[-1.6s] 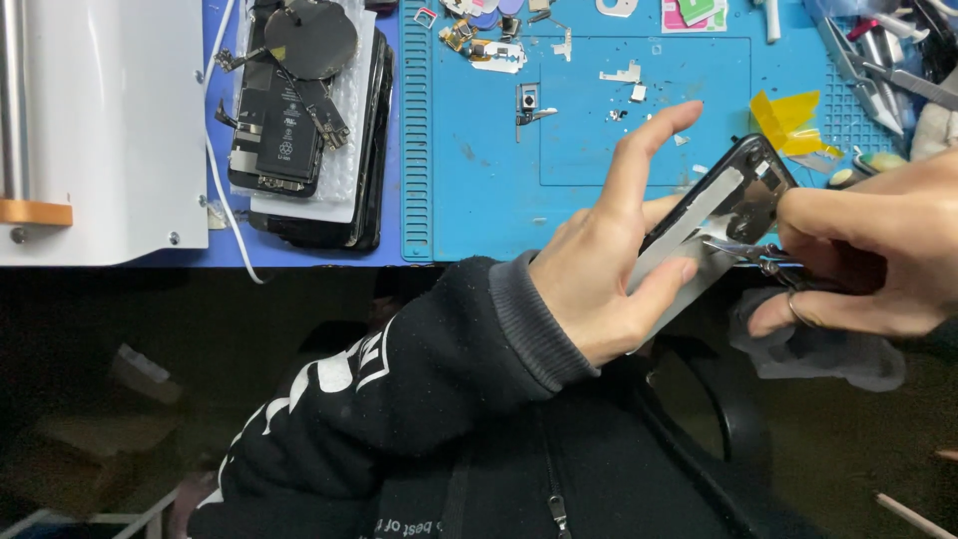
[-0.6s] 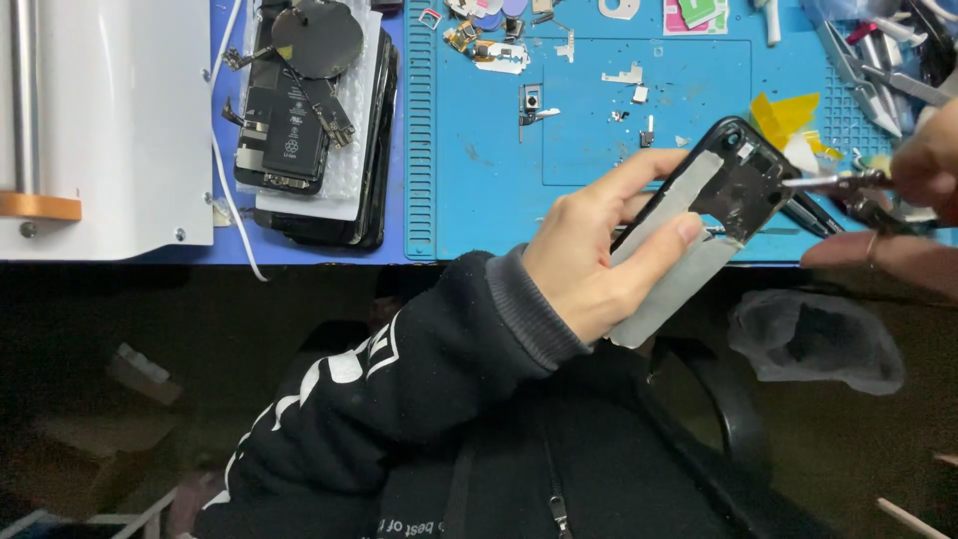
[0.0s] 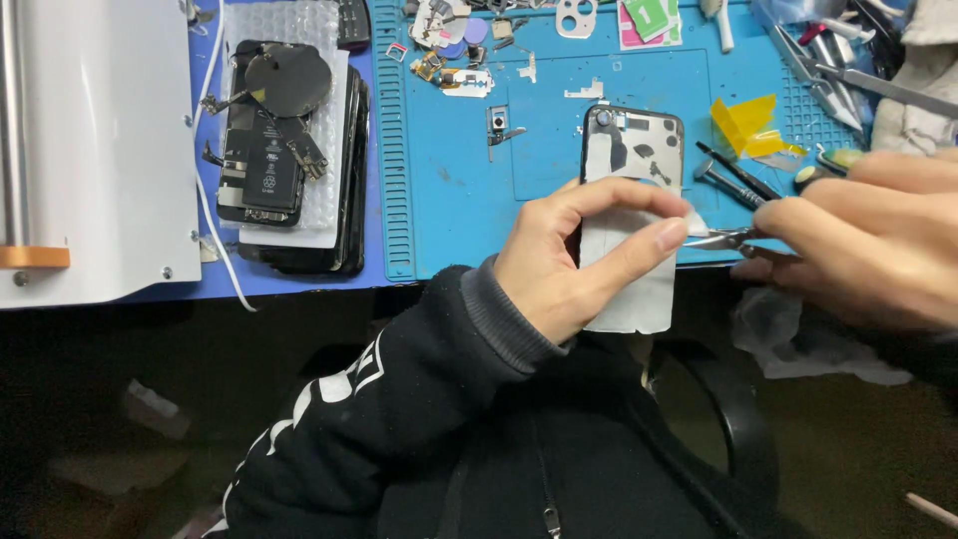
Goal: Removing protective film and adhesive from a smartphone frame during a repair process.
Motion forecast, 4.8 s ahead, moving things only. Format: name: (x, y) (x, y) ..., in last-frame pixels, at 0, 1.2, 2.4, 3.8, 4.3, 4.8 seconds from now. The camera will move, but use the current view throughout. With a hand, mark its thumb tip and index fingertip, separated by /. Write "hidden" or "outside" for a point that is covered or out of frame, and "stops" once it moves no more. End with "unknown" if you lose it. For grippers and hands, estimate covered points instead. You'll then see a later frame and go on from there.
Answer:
black smartphone frame with gray tape: (630, 220) (567, 211) (623, 225) (576, 189) (574, 195) (595, 179)
small steel scissors: (744, 237) (936, 82) stops
left hand: (673, 240)/(679, 229) (552, 182)/(615, 186) (612, 185)/(674, 158) (567, 170)/(499, 42) (561, 172)/(503, 60) (596, 180)/(507, 62)
right hand: (767, 283)/(757, 229) outside (725, 200)/(694, 152) unknown

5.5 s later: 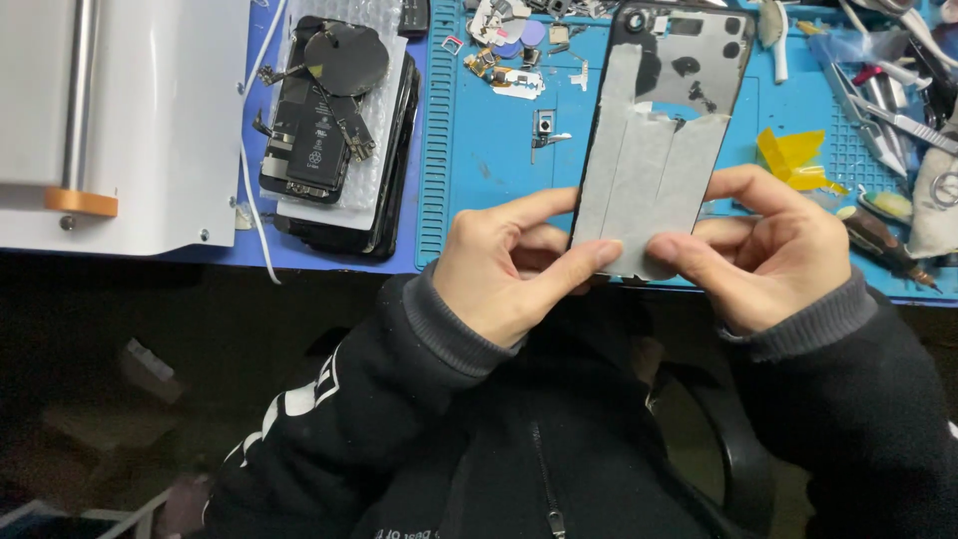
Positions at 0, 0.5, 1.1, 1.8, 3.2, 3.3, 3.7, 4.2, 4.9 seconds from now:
black smartphone frame with gray tape: (659, 145) (659, 145) (644, 150) (642, 160) (626, 189) (643, 197) (651, 204) (642, 188) (638, 198)
left hand: (605, 256)/(605, 195) (599, 241)/(610, 237) (620, 258)/(606, 249) (617, 214)/(588, 252) (610, 204)/(598, 246) (620, 215)/(609, 244) (634, 227)/(615, 252) (611, 201)/(597, 235) (597, 192)/(605, 216)
right hand: (672, 245)/(680, 201) (666, 234)/(671, 205) (653, 225)/(660, 189) (668, 218)/(660, 195) (648, 234)/(649, 213) (648, 234)/(666, 208) (667, 199)/(677, 212) (680, 198)/(678, 207) (675, 199)/(670, 208)

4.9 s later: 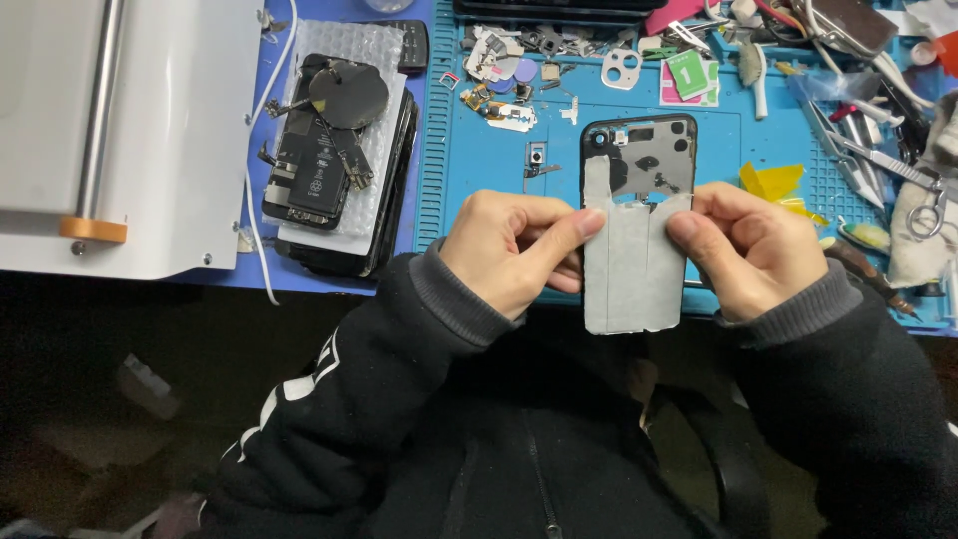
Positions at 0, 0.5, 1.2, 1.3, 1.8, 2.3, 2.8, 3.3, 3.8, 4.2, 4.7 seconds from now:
black smartphone frame with gray tape: (636, 225) (632, 223) (637, 216) (640, 221) (643, 216) (668, 183) (591, 173) (635, 206) (643, 202) (649, 198) (631, 197)
left hand: (596, 219)/(605, 242) (596, 221)/(603, 232) (599, 220)/(598, 237) (615, 234)/(590, 255) (609, 227)/(608, 237) (593, 204)/(585, 148) (590, 212)/(625, 186) (612, 237)/(631, 202) (607, 225)/(600, 202) (613, 224)/(602, 197) (604, 224)/(610, 186)
right hand: (672, 226)/(668, 233) (677, 227)/(679, 242) (666, 221)/(665, 229) (655, 224)/(661, 227) (649, 221)/(654, 211) (679, 232)/(686, 203) (649, 267)/(664, 244) (676, 214)/(671, 217) (675, 201)/(693, 213) (679, 189)/(698, 203) (670, 212)/(691, 202)

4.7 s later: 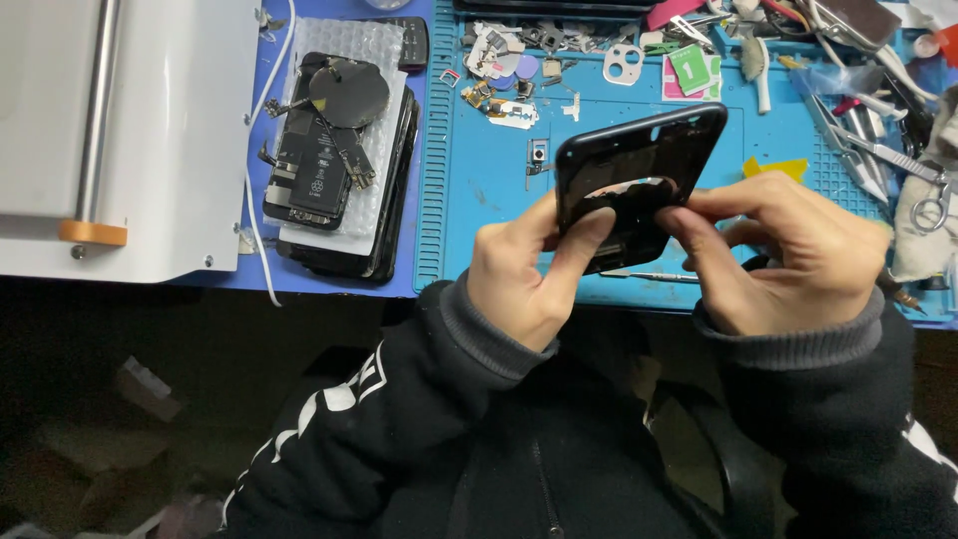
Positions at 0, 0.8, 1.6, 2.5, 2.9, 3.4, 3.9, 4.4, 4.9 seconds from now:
black smartphone frame with gray tape: (633, 195) (598, 266) (590, 278) (555, 278) (568, 232) (558, 238) (584, 228) (587, 238) (588, 238)
left hand: (605, 222)/(612, 184) (595, 295)/(622, 245) (590, 309)/(619, 250) (572, 275)/(578, 234) (588, 237)/(576, 186) (571, 234)/(573, 215) (605, 249)/(598, 210) (612, 272)/(601, 218) (598, 248)/(598, 221)
right hand: (673, 209)/(695, 198) (667, 255)/(660, 244) (672, 271)/(659, 248) (634, 269)/(626, 238) (633, 248)/(640, 240) (860, 199)/(834, 195) (925, 271)/(918, 256) (651, 289)/(633, 246) (673, 264)/(664, 250)

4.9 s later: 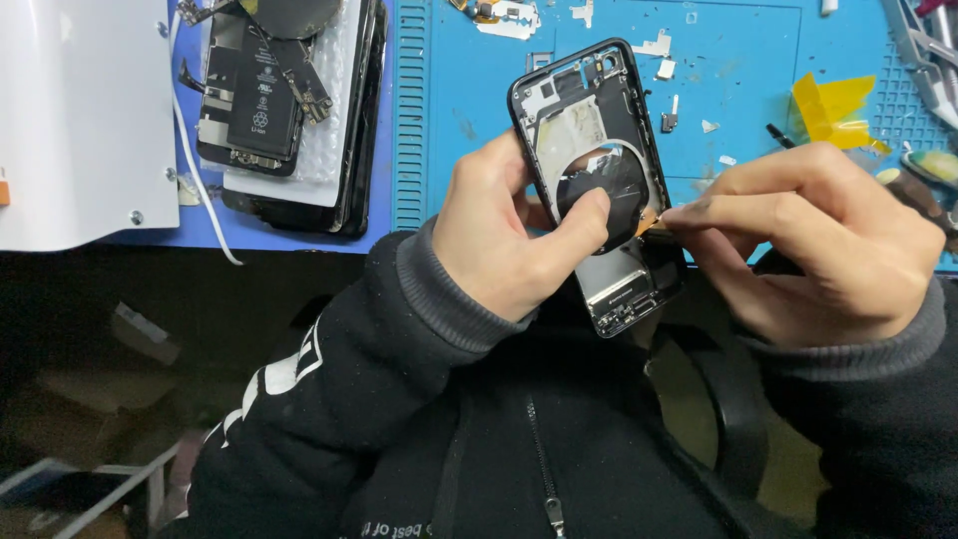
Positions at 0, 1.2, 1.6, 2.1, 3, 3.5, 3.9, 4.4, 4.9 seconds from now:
black smartphone frame with gray tape: (597, 189) (592, 179) (591, 179) (579, 165) (578, 156) (585, 151) (582, 154) (590, 157) (588, 149)
left hand: (609, 201)/(609, 166) (632, 219)/(628, 175) (628, 208)/(631, 172) (623, 184)/(624, 167) (626, 179)/(626, 161) (631, 183)/(630, 149) (634, 188)/(633, 161) (633, 200)/(633, 163) (640, 196)/(636, 163)
right hand: (698, 219)/(691, 204) (685, 229)/(701, 192) (678, 228)/(707, 172) (671, 219)/(685, 192) (673, 205)/(691, 178) (679, 201)/(691, 166) (683, 207)/(700, 170) (688, 210)/(689, 171) (685, 220)/(694, 189)

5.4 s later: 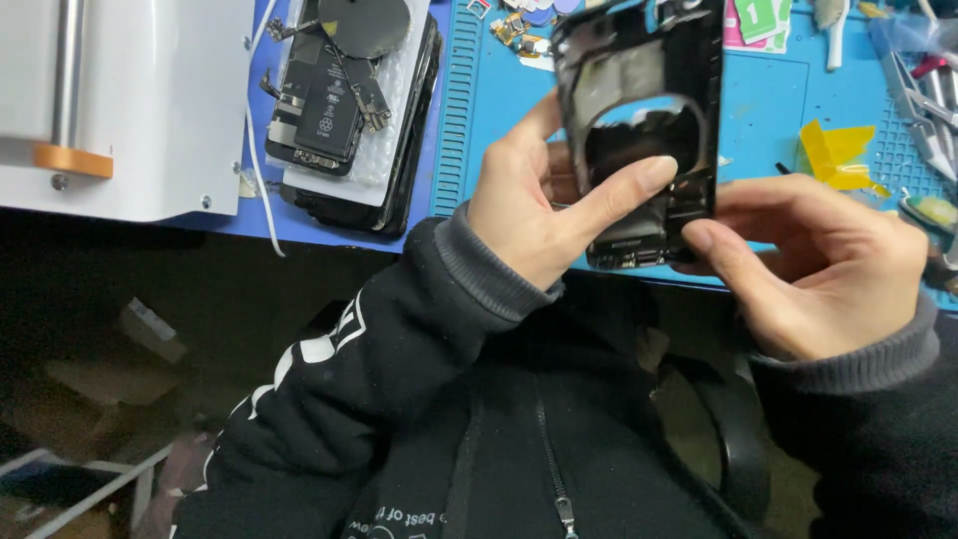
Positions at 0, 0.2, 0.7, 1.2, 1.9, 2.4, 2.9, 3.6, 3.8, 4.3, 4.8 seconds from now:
black smartphone frame with gray tape: (641, 127) (671, 114) (734, 167) (738, 166) (729, 171) (718, 178) (706, 177) (674, 160) (675, 160) (676, 157) (682, 173)
left hand: (654, 177)/(643, 114) (638, 161)/(635, 111) (670, 192)/(684, 111) (677, 177)/(670, 159) (666, 184)/(662, 172) (663, 184)/(656, 180) (651, 181)/(638, 171) (641, 168)/(627, 52) (661, 185)/(649, 111) (660, 184)/(649, 125) (664, 203)/(665, 147)
right hand: (701, 234)/(705, 201) (711, 235)/(722, 198) (701, 176)/(716, 149) (701, 162)/(714, 146) (695, 167)/(698, 148) (688, 181)/(691, 162) (685, 180)/(686, 159) (728, 179)/(726, 126) (732, 168)/(732, 115) (731, 174)/(748, 113) (731, 183)/(762, 118)

